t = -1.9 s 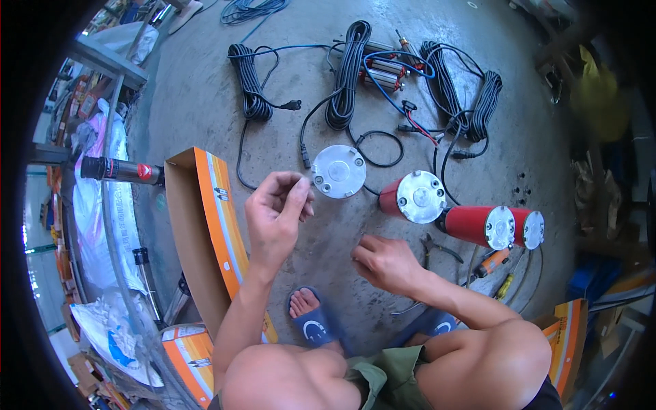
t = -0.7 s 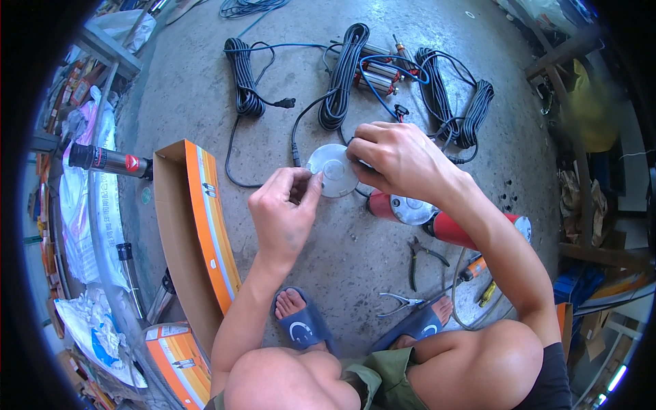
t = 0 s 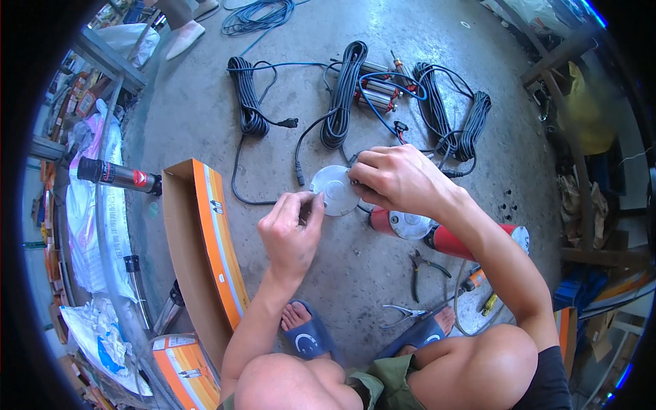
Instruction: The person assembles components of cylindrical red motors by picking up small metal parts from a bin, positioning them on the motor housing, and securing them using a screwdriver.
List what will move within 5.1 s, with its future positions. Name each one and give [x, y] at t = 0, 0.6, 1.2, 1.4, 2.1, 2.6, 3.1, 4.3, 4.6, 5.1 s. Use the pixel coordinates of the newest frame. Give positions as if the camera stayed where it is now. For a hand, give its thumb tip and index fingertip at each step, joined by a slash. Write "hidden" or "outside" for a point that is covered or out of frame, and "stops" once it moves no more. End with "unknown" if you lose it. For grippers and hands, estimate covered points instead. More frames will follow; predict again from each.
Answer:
left hand: [319, 195]/[311, 197] [317, 200]/[314, 196] [317, 199]/[313, 193] [316, 199]/[311, 194] [318, 197]/[311, 191] [297, 253]/[290, 247] [306, 266]/[298, 261] [319, 258]/[314, 257] [329, 258]/[322, 258] [330, 260]/[325, 259]
right hand: [362, 193]/[367, 180] [360, 188]/[363, 178] [349, 190]/[361, 173] [356, 195]/[363, 176] [366, 185]/[363, 177] [367, 186]/[361, 176] [367, 186]/[361, 176] [356, 187]/[354, 170] [346, 191]/[358, 171] [367, 190]/[368, 181]

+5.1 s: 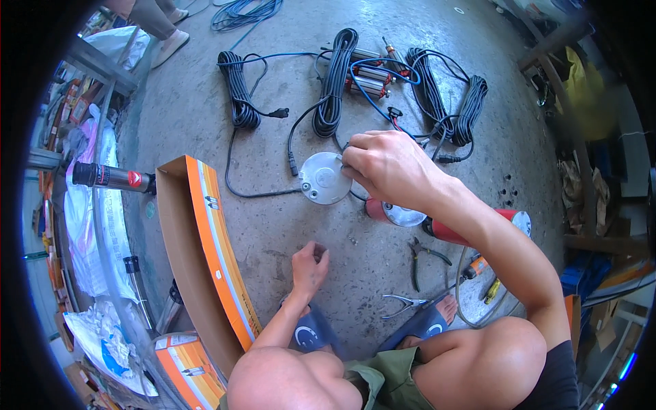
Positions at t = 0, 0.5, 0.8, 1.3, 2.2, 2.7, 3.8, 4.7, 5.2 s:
left hand: [327, 250]/[322, 250] [327, 250]/[322, 249] [325, 249]/[322, 249] [326, 250]/[322, 251] [324, 250]/[321, 251] [325, 250]/[321, 251] [326, 250]/[322, 251] [370, 213]/[368, 207] [380, 205]/[378, 202]
right hand: [359, 177]/[359, 168] [355, 174]/[358, 165] [358, 175]/[357, 166] [354, 172]/[346, 166] [354, 172]/[355, 164] [351, 175]/[345, 162] [354, 175]/[350, 162] [345, 269]/[343, 262] [381, 293]/[380, 282]

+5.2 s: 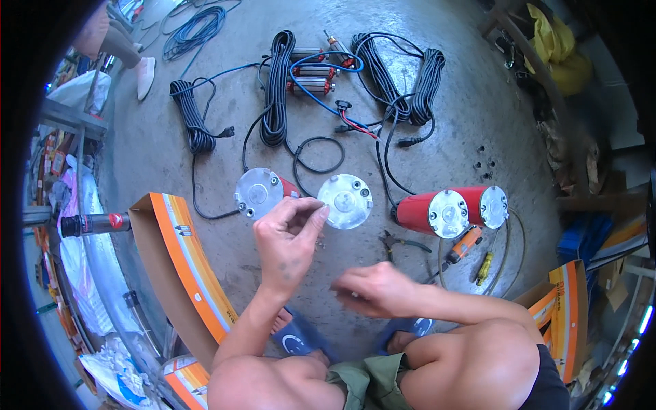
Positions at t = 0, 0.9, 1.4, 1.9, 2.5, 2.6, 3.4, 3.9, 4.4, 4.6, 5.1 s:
left hand: [320, 210]/[318, 207] [323, 212]/[321, 206] [322, 214]/[323, 207] [316, 249]/[316, 240] [334, 286]/[337, 277] [369, 294]/[377, 284] [424, 218]/[423, 212] [350, 274]/[352, 263] [317, 249]/[314, 245] [343, 265]/[344, 260] [448, 294]/[443, 288]
right hand: [344, 297]/[340, 287] [368, 199]/[364, 188] [357, 197]/[373, 184] [337, 271]/[348, 260] [337, 255]/[336, 251] [343, 261]/[343, 255] [464, 220]/[464, 209] [468, 218]/[470, 212] [468, 218]/[473, 211] [470, 219]/[475, 212] [458, 217]/[465, 209]

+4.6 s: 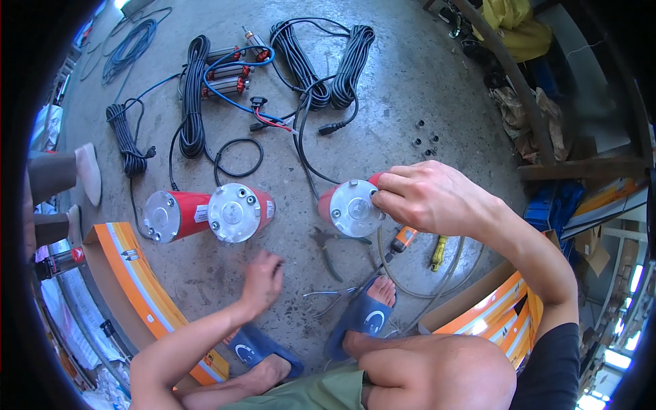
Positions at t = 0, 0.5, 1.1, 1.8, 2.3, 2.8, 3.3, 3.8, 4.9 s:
yellow-handled screwdriver: [441, 246] [441, 246] [441, 246] [441, 246] [441, 246] [441, 246] [441, 246] [441, 246] [514, 236]
left hand: [280, 268]/[280, 263] [381, 296]/[376, 290] [399, 291]/[396, 282] [399, 287]/[397, 284] [398, 212]/[402, 202] [398, 201]/[400, 192] [396, 201]/[399, 191] [394, 202]/[397, 195] [425, 248]/[377, 199]
right hand: [395, 210]/[400, 201] [381, 209]/[389, 199] [397, 218]/[390, 206] [385, 210]/[386, 199] [447, 177]/[445, 169] [441, 195]/[440, 184] [442, 196]/[441, 187] [433, 194]/[445, 190] [495, 226]/[498, 218]

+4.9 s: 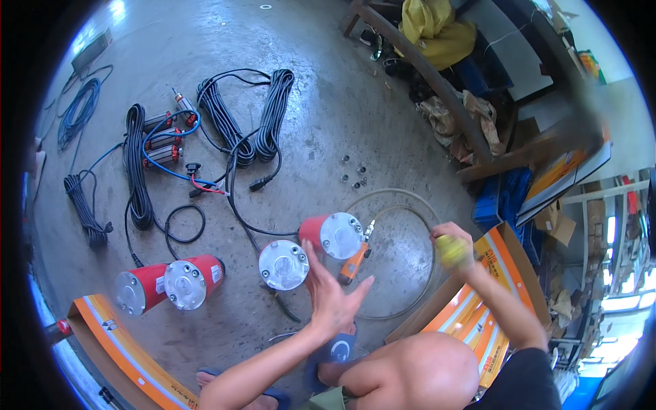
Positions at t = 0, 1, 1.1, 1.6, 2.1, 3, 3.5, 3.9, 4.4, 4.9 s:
yellow-handled screwdriver: [447, 249] [446, 229] [444, 215] [448, 241] [449, 233] [440, 197] [443, 215] [436, 223] [422, 261] [403, 247]
left hand: [362, 279]/[306, 246] [367, 244]/[323, 216] [368, 244]/[323, 216] [365, 243]/[323, 215] [367, 244]/[325, 216] [368, 244]/[325, 215] [368, 243]/[324, 214] [364, 245]/[324, 214] [365, 262]/[316, 236] [393, 265]/[405, 220]
right hand: [429, 242]/[429, 235] [375, 237]/[394, 222] [364, 236]/[385, 215] [365, 238]/[378, 208] [367, 237]/[379, 226] [379, 228]/[395, 227] [379, 222]/[388, 218] [365, 235]/[364, 226] [339, 252]/[356, 250] [382, 266]/[384, 210]

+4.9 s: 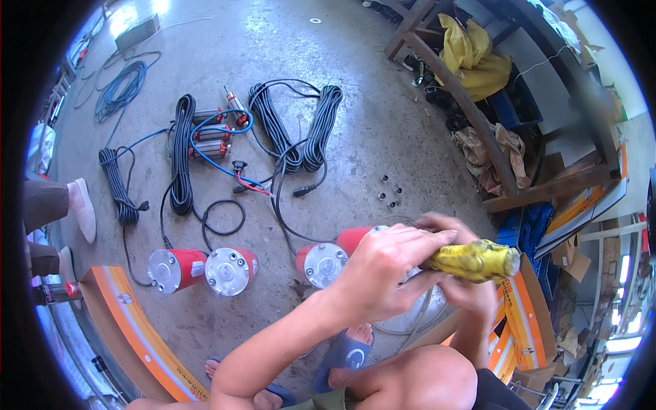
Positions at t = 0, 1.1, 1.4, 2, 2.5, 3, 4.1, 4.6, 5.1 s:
yellow-handled screwdriver: [449, 259] [470, 253] [465, 242] [458, 254] [465, 251] [463, 252] [442, 269] [450, 273] [430, 245]
left hand: [439, 273]/[456, 235] [495, 254]/[489, 211] [494, 246]/[479, 212] [495, 268]/[488, 236] [500, 260]/[488, 232] [498, 264]/[485, 229] [482, 258]/[471, 250] [481, 273]/[471, 233] [414, 167]/[365, 119]
right hand: [426, 276]/[435, 227] [475, 260]/[509, 229] [505, 245]/[514, 218] [472, 283]/[486, 231] [478, 282]/[490, 239] [480, 271]/[495, 238] [488, 291]/[497, 276] [475, 276]/[510, 234] [564, 279]/[456, 149]

